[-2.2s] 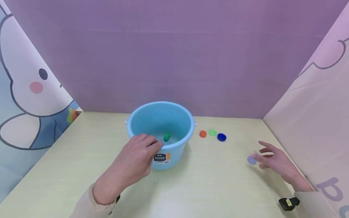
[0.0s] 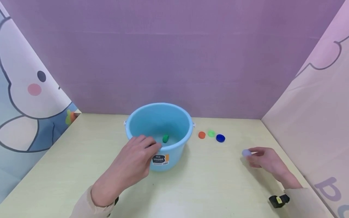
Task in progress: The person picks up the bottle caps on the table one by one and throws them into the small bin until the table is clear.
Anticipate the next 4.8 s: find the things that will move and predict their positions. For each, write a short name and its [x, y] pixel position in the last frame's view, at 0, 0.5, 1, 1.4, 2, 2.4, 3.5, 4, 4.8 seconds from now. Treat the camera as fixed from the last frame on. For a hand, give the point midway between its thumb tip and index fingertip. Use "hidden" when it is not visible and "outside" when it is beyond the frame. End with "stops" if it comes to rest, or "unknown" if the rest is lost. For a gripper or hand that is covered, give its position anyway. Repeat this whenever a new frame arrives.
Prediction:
pale lavender-blue bottle cap: [246, 153] [244, 149] [240, 145] [235, 142] [229, 139] [226, 136] [213, 128] [208, 124] [198, 118]
right hand: [247, 155] [245, 149] [241, 146] [235, 143] [230, 140] [227, 137] [213, 130] [207, 126] [197, 121]

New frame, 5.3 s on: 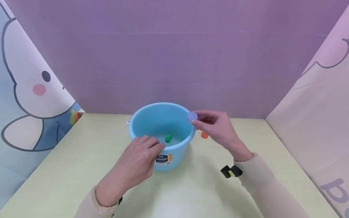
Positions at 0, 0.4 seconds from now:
pale lavender-blue bottle cap: [193, 116] [186, 115]

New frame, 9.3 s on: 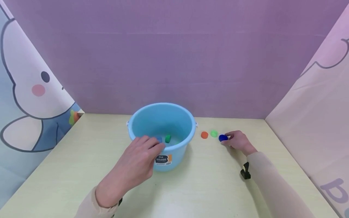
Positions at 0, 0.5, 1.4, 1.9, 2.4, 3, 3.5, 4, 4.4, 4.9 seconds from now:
dark blue bottle cap: [223, 138] [223, 138] [220, 134] [216, 131] [213, 130] [211, 127] [210, 125] [209, 121] [207, 119] [202, 118]
right hand: [223, 139] [223, 139] [220, 135] [216, 132] [213, 130] [211, 128] [210, 125] [209, 123] [206, 121] [202, 120]

